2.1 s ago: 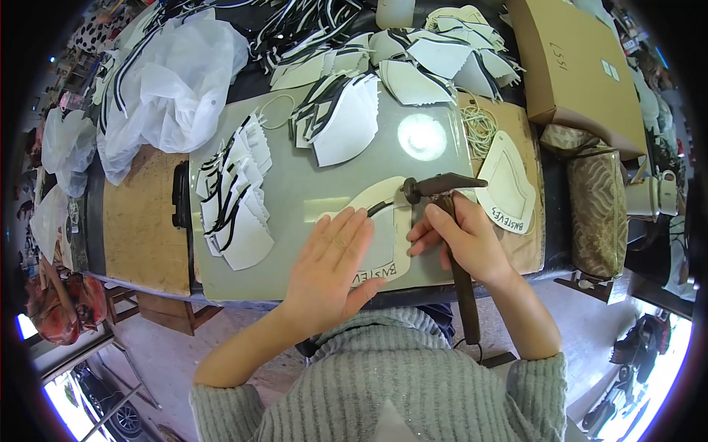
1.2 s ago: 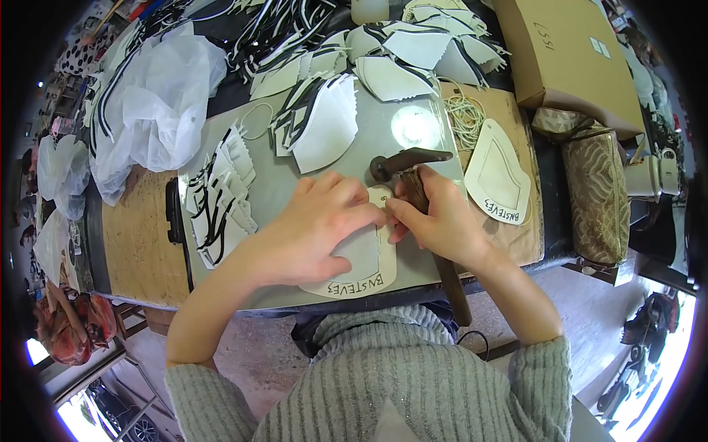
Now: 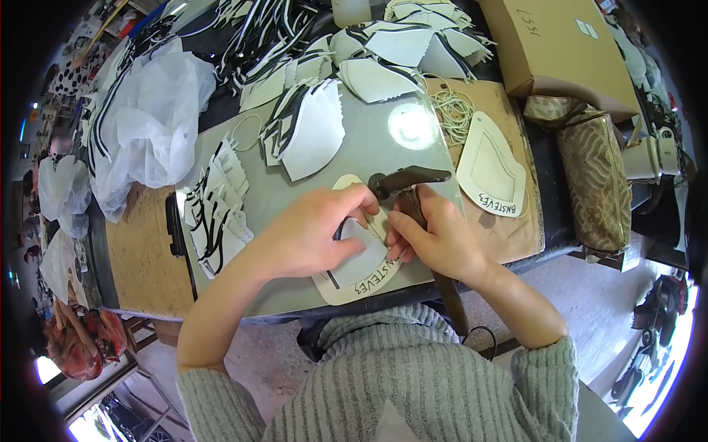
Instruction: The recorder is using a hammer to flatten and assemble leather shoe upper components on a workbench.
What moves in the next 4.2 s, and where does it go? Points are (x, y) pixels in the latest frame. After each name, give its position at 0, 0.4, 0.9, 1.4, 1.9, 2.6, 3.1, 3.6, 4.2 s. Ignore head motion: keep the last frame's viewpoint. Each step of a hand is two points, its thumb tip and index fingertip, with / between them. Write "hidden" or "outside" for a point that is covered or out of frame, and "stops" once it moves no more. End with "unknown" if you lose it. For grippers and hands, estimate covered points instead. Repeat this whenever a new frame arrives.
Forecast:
cobbler's hammer: (410, 194) (407, 198) (419, 195) (429, 211) (409, 218) (427, 216) (431, 217) (424, 209) (419, 226)
cream template marked BNSTEVE3: (356, 245) (357, 250) (362, 249) (369, 240) (373, 244) (379, 236) (379, 236) (380, 236) (377, 241)
white shoe upper piece with black trim: (356, 249) (359, 256) (364, 255) (369, 244) (373, 250) (382, 241) (381, 241) (382, 242) (379, 249)
left hand: (357, 247)/(365, 214) (362, 249)/(366, 227) (366, 244)/(370, 212) (360, 259)/(357, 236) (362, 251)/(359, 225) (367, 256)/(368, 232) (368, 253)/(366, 231) (368, 254)/(368, 232) (361, 262)/(360, 237)
right hand: (392, 214)/(395, 212) (390, 218)/(395, 216) (404, 213)/(400, 212) (416, 232)/(410, 225) (410, 234)/(419, 221) (422, 229)/(424, 220) (428, 236)/(427, 217) (431, 234)/(433, 212) (429, 241)/(429, 224)

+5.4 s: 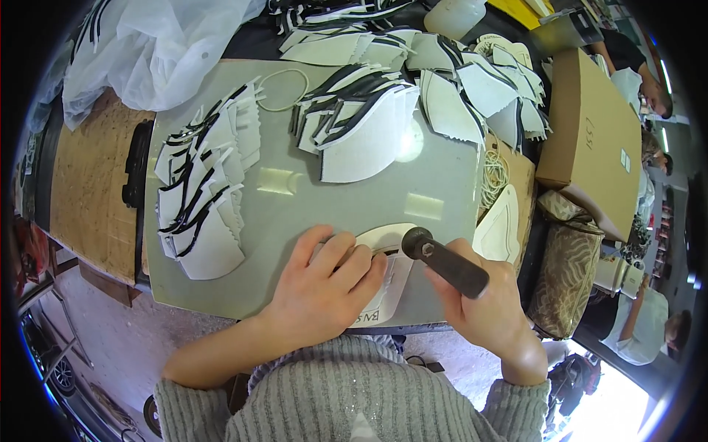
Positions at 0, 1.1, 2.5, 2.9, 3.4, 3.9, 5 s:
cobbler's hammer: (445, 262) (408, 266) (413, 274) (419, 262) (421, 265) (434, 273) (416, 285)
cream template marked BNSTEVE3: (386, 271) (374, 273) stops
white shoe upper piece with black trim: (386, 277) (375, 283) stops
left hand: (359, 284)/(378, 260) (356, 284)/(365, 259) (348, 290)/(356, 270) (347, 296)/(357, 270) (339, 293)/(345, 271) (336, 297)/(346, 274) (341, 292)/(352, 275)
right hand: (428, 277)/(434, 267) (416, 283)/(430, 274) (409, 290)/(413, 276) (410, 278)/(415, 267) (412, 277)/(417, 267) (428, 289)/(423, 272) (399, 290)/(406, 283)

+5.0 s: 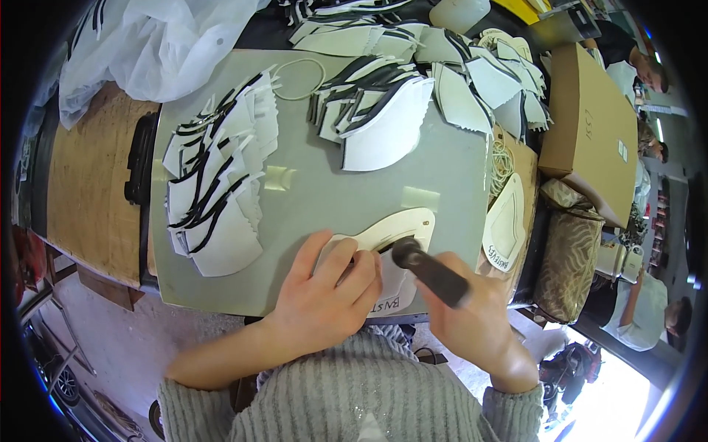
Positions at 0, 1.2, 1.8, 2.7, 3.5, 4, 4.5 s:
cobbler's hammer: (431, 273) (419, 261) (403, 270) (436, 270) (403, 275) (395, 279) (390, 276)
cream template marked BNSTEVE3: (385, 262) (381, 262) (374, 263) (374, 265) (367, 264) stops
white shoe upper piece with black trim: (387, 274) (386, 276) (378, 281) (380, 276) (369, 282) (367, 288) (363, 288)
left hand: (358, 284)/(369, 266) (359, 286)/(370, 266) (353, 290)/(359, 276) (346, 293)/(355, 274) (340, 291)/(347, 271) (340, 295)/(347, 275) (334, 289)/(340, 272)
right hand: (415, 279)/(422, 272) (417, 277)/(419, 265) (407, 282)/(410, 269) (420, 286)/(424, 275) (413, 292)/(418, 277) (407, 291)/(415, 278) (399, 282)/(415, 265)

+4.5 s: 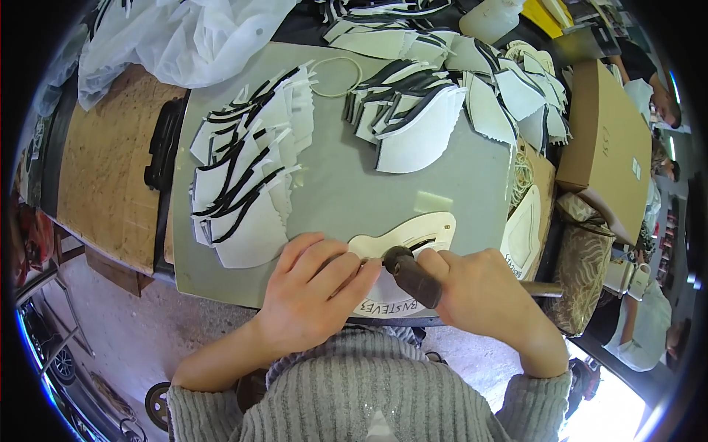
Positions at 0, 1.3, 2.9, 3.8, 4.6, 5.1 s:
cobbler's hammer: (413, 277) (395, 287) (479, 245) (504, 234) (485, 236) (469, 233)
cream template marked BNSTEVE3: (386, 267) (389, 262) (400, 263) (395, 263) (400, 258) (415, 245)
white shoe upper piece with black trim: (385, 287) (372, 290) (401, 273) (396, 273) (401, 267) (414, 268)
left hand: (356, 287)/(364, 270) (352, 285)/(354, 279) (376, 279)/(393, 261) (369, 279)/(385, 258) (376, 275)/(400, 245) (402, 278)/(426, 283)
right hand: (420, 284)/(438, 268) (403, 288)/(420, 284) (463, 255)/(462, 241) (480, 244)/(479, 229) (470, 244)/(468, 233) (440, 260)/(470, 235)

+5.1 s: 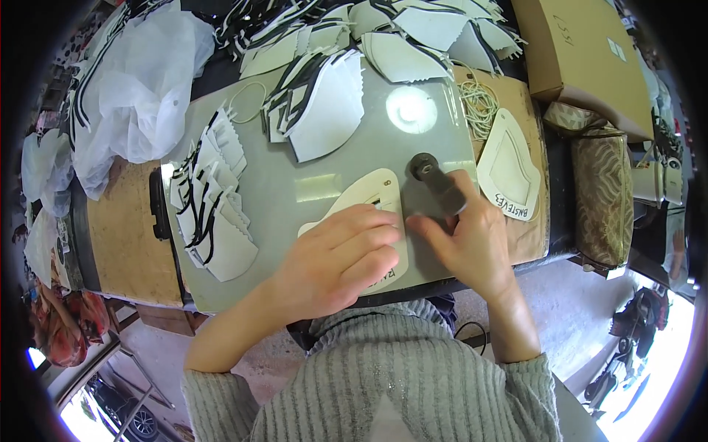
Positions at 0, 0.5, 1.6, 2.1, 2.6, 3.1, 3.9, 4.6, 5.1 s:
cobbler's hammer: (438, 186) (416, 191) (420, 190) (417, 192) (412, 193) (423, 188) (438, 183) (432, 187) (417, 189)
cream template marked BNSTEVE3: (365, 215) (362, 210) (357, 239) (353, 237) (354, 237) (359, 238) (388, 222) (389, 219) (383, 219)
white shoe upper piece with black trim: (371, 238) hidden (238, 251) (211, 192) (204, 206) stops
white shoe upper piece with black trim: (330, 110) (330, 110) (330, 110) (330, 110) (332, 101) (333, 212) (384, 220) (387, 218) (381, 219)
left hand: (367, 251)/(384, 250) (380, 264)/(381, 262) (258, 266)/(226, 236) (237, 208)/(188, 156) (318, 128)/(294, 88) (326, 212)/(319, 186) (386, 237)/(369, 187) (381, 234)/(366, 183) (381, 232)/(366, 191)
right hand: (415, 223)/(441, 187) (406, 243)/(436, 185) (409, 239)/(439, 185) (407, 238)/(439, 186) (403, 240)/(434, 186) (412, 227)/(443, 184) (434, 237)/(457, 180) (432, 238)/(452, 184) (420, 235)/(442, 189)

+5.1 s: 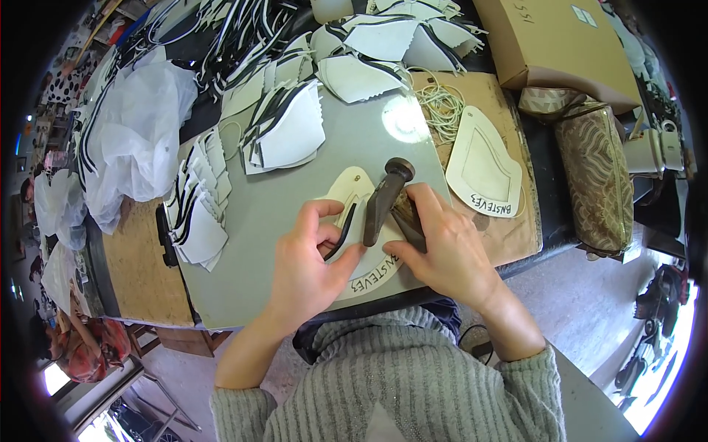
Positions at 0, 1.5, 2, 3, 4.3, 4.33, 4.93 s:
cobbler's hammer: (386, 201) (429, 193) (401, 229) (409, 218) (426, 189) (429, 181) (379, 186)
cream template marked BNSTEVE3: (356, 234) (361, 230) (366, 241) (365, 243) (372, 239) (373, 238) (379, 245)
white shoe upper piece with black trim: (354, 234) (358, 227) (368, 243) (366, 245) (374, 241) (375, 241) (381, 245)
left hand: (357, 247)/(338, 210) (351, 275)/(371, 250) (356, 262)/(360, 235) (346, 247)/(341, 241) (364, 244)/(354, 216) (364, 243)/(355, 216) (367, 258)/(364, 229)
right hand: (395, 245)/(411, 198) (423, 220)/(425, 201) (415, 243)/(427, 231) (424, 236)/(428, 217) (421, 212)/(426, 195) (420, 205)/(423, 189) (380, 215)/(387, 209)

